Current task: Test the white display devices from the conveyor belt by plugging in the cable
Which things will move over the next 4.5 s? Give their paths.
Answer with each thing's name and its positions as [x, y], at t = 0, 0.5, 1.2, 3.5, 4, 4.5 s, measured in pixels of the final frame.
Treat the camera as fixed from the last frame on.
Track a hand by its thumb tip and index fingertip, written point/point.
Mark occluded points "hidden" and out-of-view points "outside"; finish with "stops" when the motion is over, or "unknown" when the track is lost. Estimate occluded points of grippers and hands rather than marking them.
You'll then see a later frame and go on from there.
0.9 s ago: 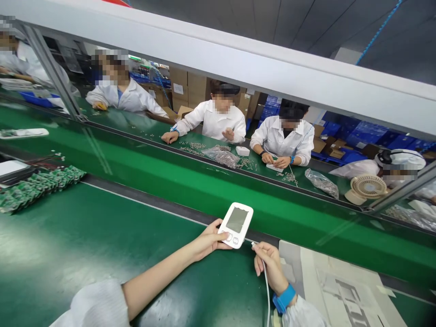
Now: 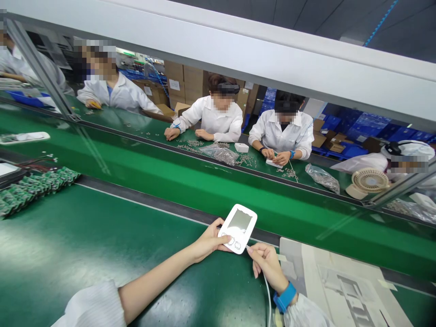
white display device: [238, 228] [237, 228] [238, 230] [246, 246] [241, 241] [244, 249]
white charging cable: [266, 283] [267, 285] [267, 287] hidden [268, 275] [274, 282]
left hand: [232, 237]/[228, 229] [232, 235]/[228, 229] [233, 238]/[227, 231] [237, 265]/[219, 251] [236, 257]/[218, 247] [237, 268]/[222, 257]

